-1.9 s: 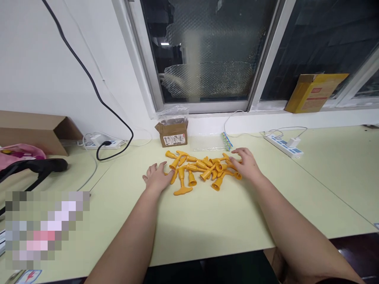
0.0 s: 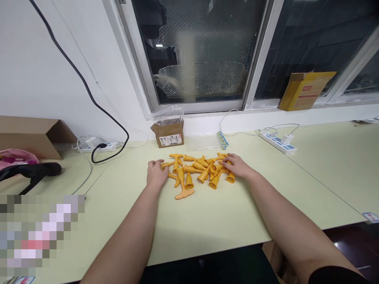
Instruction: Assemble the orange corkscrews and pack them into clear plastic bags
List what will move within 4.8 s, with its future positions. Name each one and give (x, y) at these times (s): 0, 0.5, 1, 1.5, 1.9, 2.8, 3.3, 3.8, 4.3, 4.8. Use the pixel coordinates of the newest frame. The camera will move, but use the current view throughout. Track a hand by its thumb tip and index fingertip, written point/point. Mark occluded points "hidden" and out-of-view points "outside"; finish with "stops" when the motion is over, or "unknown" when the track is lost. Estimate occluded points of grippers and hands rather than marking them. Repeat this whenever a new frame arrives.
orange T-handle corkscrew: (170, 164) (158, 165) (179, 170) (189, 179) (188, 172) (144, 157) (144, 163) stops
orange corkscrew sleeve: (163, 166) (148, 157) (172, 169) (203, 176) (204, 168) (252, 151) (257, 153) stops
orange T-handle corkscrew: hidden hidden hidden hidden hidden hidden hidden hidden (222, 166) (202, 157)
orange corkscrew sleeve: hidden hidden hidden hidden hidden (229, 167) (229, 167) (229, 167) (231, 164) (219, 162)
left hand: (166, 167)/(165, 162) (154, 157)/(147, 153) (188, 169)/(180, 165) (199, 182)/(200, 177) (193, 172)/(189, 167) (149, 158)/(143, 156) (148, 169)/(138, 160) (146, 167)/(144, 165) (146, 167)/(145, 165) (183, 169)/(186, 161)
right hand: (221, 162)/(222, 164) (221, 163)/(222, 163) (219, 160)/(218, 155) (206, 168)/(209, 170) (209, 165)/(209, 166) (248, 154)/(249, 149) (253, 158)/(258, 151) (232, 157)/(232, 157) (226, 169)/(227, 165) (222, 161)/(222, 158)

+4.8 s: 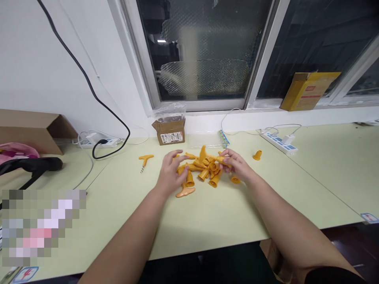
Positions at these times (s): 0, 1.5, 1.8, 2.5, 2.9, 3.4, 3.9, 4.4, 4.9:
orange T-handle corkscrew: (204, 155) (128, 159) (130, 160) (135, 163) (135, 163) stops
orange corkscrew sleeve: (220, 160) (248, 153) stops
orange T-handle corkscrew: (236, 165) (236, 165) (236, 165) (236, 165) (235, 165) (215, 167) (198, 169) (190, 173) (192, 170)
orange corkscrew sleeve: (235, 180) (235, 180) (235, 180) (235, 180) (235, 176) (235, 181) (216, 174) (216, 169) (217, 166)
left hand: (184, 167)/(187, 159) (136, 157)/(132, 159) unknown
right hand: (223, 159)/(223, 157) (248, 150)/(250, 150) (247, 154)/(250, 152) (230, 162)/(232, 162) (232, 167)/(234, 163) (218, 169)/(212, 160) (213, 171)/(212, 171) (210, 172)/(209, 170) (211, 167)/(212, 164)

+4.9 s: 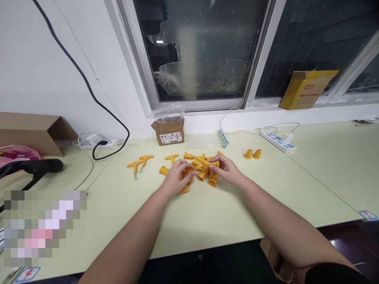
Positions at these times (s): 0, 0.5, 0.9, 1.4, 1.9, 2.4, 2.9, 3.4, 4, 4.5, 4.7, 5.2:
orange T-handle corkscrew: (191, 170) (189, 166) (167, 155) (149, 164) (150, 166) stops
orange corkscrew sleeve: (214, 165) (215, 164) (220, 159) (244, 159) (248, 162) stops
orange T-handle corkscrew: hidden hidden hidden hidden hidden hidden hidden (213, 163) (188, 166) (182, 169) (174, 160) (159, 159)
orange corkscrew sleeve: hidden hidden hidden (217, 164) (217, 164) (217, 164) (216, 163) (225, 151) (205, 168) (207, 166) (220, 158) (235, 157)
left hand: (193, 173)/(194, 168) (191, 168)/(186, 163) (169, 155)/(164, 154) (154, 164)/(148, 161) (151, 169)/(148, 162) (153, 168)/(153, 161) (151, 170)/(154, 162) (184, 169)/(185, 162) (191, 167)/(186, 160) (186, 161)/(182, 162) (179, 160)/(172, 156) (165, 155)/(159, 156)
right hand: (210, 167)/(211, 164) (211, 167)/(212, 164) (219, 162)/(221, 157) (244, 161)/(243, 155) (249, 160)/(249, 156) (221, 164)/(217, 160) (219, 166)/(215, 162) (217, 159)/(223, 149) (207, 164)/(210, 167) (213, 171)/(210, 171) (219, 163)/(222, 160) (234, 158)/(234, 154)

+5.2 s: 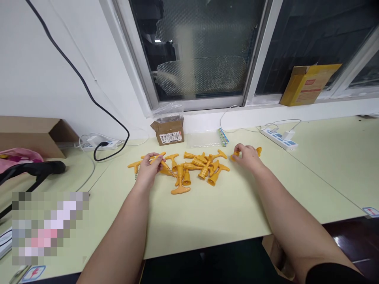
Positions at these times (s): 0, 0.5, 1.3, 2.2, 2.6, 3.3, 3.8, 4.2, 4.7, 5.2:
orange T-handle corkscrew: (159, 159) (148, 159) (143, 172) (145, 176) (146, 175) hidden hidden hidden hidden (149, 178)
left hand: (165, 155)/(159, 156) (154, 157)/(151, 155) (147, 175)/(142, 170) (145, 172)/(143, 168) (146, 171)/(144, 168) (153, 166)/(149, 164) (152, 163)/(150, 163) (158, 164)/(152, 161) (155, 163)/(150, 163) (150, 166)/(146, 164)
right hand: (234, 156)/(235, 152) (240, 156)/(240, 152) (217, 164)/(214, 161) (216, 167)/(214, 165) stops

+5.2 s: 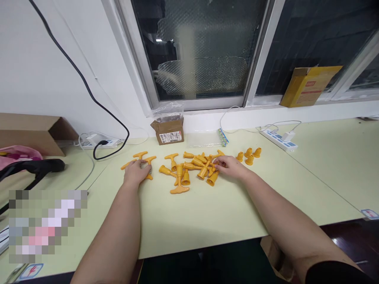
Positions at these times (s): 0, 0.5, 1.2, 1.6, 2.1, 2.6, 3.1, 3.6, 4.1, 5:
orange T-handle corkscrew: (149, 177) (144, 179) (138, 184) (138, 183) (140, 175) (138, 175) stops
orange T-handle corkscrew: (208, 163) (208, 163) (208, 163) (208, 163) (208, 163) (209, 163) (224, 156) (221, 155) (216, 164) (214, 161)
orange corkscrew sleeve: (202, 174) (202, 174) (202, 174) (202, 174) (202, 174) (202, 173) (213, 162) (206, 165) (199, 167) (197, 165)
left hand: (150, 165)/(146, 163) (141, 186)/(141, 179) (136, 174)/(132, 172) (137, 173)/(134, 171) (138, 180)/(142, 177) (160, 166)/(161, 164) (200, 174)/(205, 172) (205, 176)/(204, 164) (202, 170)/(200, 164) (191, 161)/(191, 169)
right hand: (216, 166)/(214, 165) (216, 167)/(214, 165) (216, 167)/(214, 165) (216, 167)/(214, 165) (214, 169)/(213, 165) (211, 174)/(212, 165) (223, 152)/(228, 162) (222, 151)/(227, 160) (214, 155)/(218, 167) (214, 161)/(211, 157)

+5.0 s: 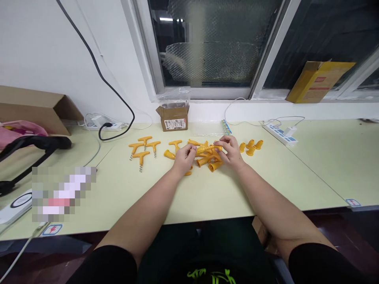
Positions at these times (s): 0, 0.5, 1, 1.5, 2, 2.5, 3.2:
orange T-handle corkscrew: (217, 148) (215, 146) (211, 149) (210, 149) (191, 139) (188, 143) (141, 160)
orange corkscrew sleeve: (201, 150) (200, 149) (195, 152) (196, 162) (201, 156) (209, 148) (237, 146)
left hand: (196, 147)/(194, 154) (201, 152)/(199, 149) (193, 145)/(194, 149) (197, 157)/(207, 161) (197, 144)/(197, 145) (195, 143)/(191, 144) (147, 170)/(140, 171)
right hand: (217, 148)/(214, 144) (218, 147)/(221, 144) (219, 151)/(214, 150) (217, 152)/(216, 154) (211, 153)/(212, 151) (206, 154)/(208, 150) (235, 151)/(234, 148)

